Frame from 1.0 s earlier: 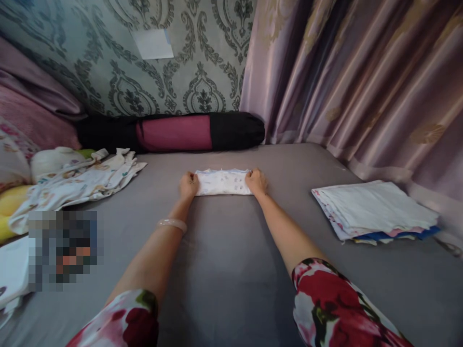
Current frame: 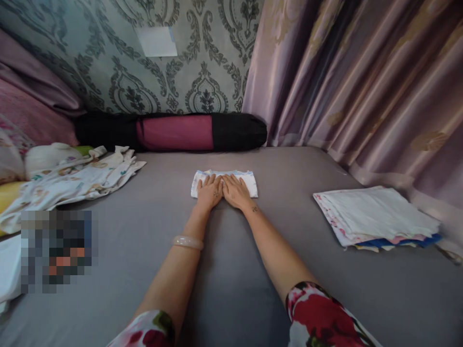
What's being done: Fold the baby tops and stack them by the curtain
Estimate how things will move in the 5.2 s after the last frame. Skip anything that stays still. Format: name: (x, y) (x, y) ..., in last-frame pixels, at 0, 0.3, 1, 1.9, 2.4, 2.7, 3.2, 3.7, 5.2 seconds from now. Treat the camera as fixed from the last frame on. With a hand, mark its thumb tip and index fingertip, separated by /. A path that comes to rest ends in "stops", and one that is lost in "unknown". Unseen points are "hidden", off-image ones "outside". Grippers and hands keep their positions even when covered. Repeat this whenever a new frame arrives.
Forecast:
left hand: (221, 183)/(221, 176) (220, 182)/(214, 175) (208, 181)/(200, 174) (217, 183)/(210, 176) (223, 182)/(219, 175) (223, 183)/(220, 176) (222, 184)/(225, 177) (200, 181)/(203, 176) (186, 180)/(189, 175)
right hand: (225, 185)/(222, 177) (227, 183)/(226, 176) (242, 180)/(248, 173) unknown

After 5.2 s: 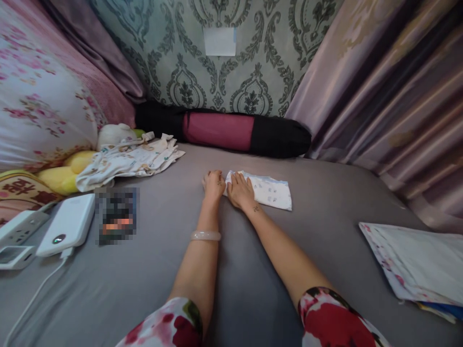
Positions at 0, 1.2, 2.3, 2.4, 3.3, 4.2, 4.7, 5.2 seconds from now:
left hand: (220, 177)/(223, 173) (242, 185)/(247, 179) (252, 185)/(254, 181) (255, 185)/(255, 179) (250, 184)/(248, 176) (237, 177)/(241, 176) (235, 178)/(236, 177) (237, 178)/(236, 175)
right hand: (229, 183)/(233, 174) (248, 188)/(247, 178) (257, 186)/(260, 181) (261, 186)/(263, 179) (270, 186)/(275, 179) (278, 186)/(272, 182) stops

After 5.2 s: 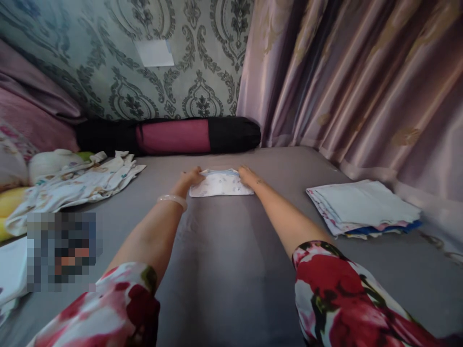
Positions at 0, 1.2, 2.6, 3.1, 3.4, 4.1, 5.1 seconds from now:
white patterned baby top: (221, 183) (222, 194) (223, 207) stops
left hand: (203, 178)/(203, 175) (191, 196)/(198, 193) (220, 203)/(222, 193) (220, 204)/(219, 193) (219, 202)/(214, 194) (206, 202)/(200, 194) (214, 201)/(211, 193)
right hand: (242, 179)/(237, 172) (255, 193)/(248, 193) (224, 204)/(219, 192) (224, 206)/(221, 194) (227, 202)/(227, 193) (240, 200)/(246, 190) (231, 201)/(232, 189)

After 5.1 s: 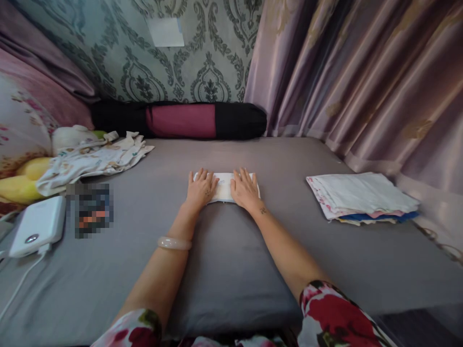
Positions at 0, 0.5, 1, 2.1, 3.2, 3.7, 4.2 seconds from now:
left hand: (217, 180)/(214, 175) (222, 185)/(219, 176) (220, 186)/(221, 178) (192, 177)/(197, 172) (180, 178)/(185, 170) (188, 178)/(194, 171) (195, 179)/(201, 174)
right hand: (233, 181)/(235, 172) (229, 186)/(231, 176) (223, 186)/(224, 176) (210, 183)/(214, 175) (190, 186)/(194, 176) (200, 183)/(204, 173) (205, 183)/(209, 173)

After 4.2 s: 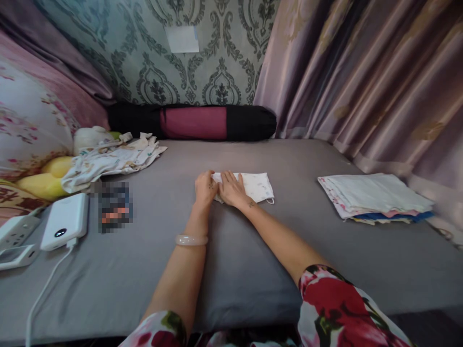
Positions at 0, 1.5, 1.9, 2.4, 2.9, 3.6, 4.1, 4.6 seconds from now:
left hand: (210, 178)/(215, 173) (236, 183)/(235, 176) (236, 184)/(238, 177) (236, 184)/(234, 177) (232, 181)/(227, 175) (224, 180)/(217, 173) (224, 181)/(215, 174) (212, 182)/(208, 184)
right hand: (220, 183)/(222, 173) (241, 181)/(244, 175) (240, 183)/(240, 175) unknown

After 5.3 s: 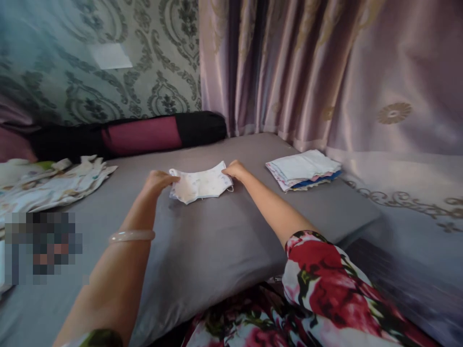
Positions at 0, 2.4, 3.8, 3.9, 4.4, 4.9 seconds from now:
white patterned baby top: (201, 184) (303, 163) stops
left hand: (179, 179)/(173, 182) (289, 167)/(285, 172) (223, 179)/(221, 181) stops
right hand: (225, 173)/(227, 175) (324, 156)/(324, 156) (291, 157)/(293, 152) (285, 159)/(287, 156) (285, 160)/(285, 160) (257, 164)/(253, 161)

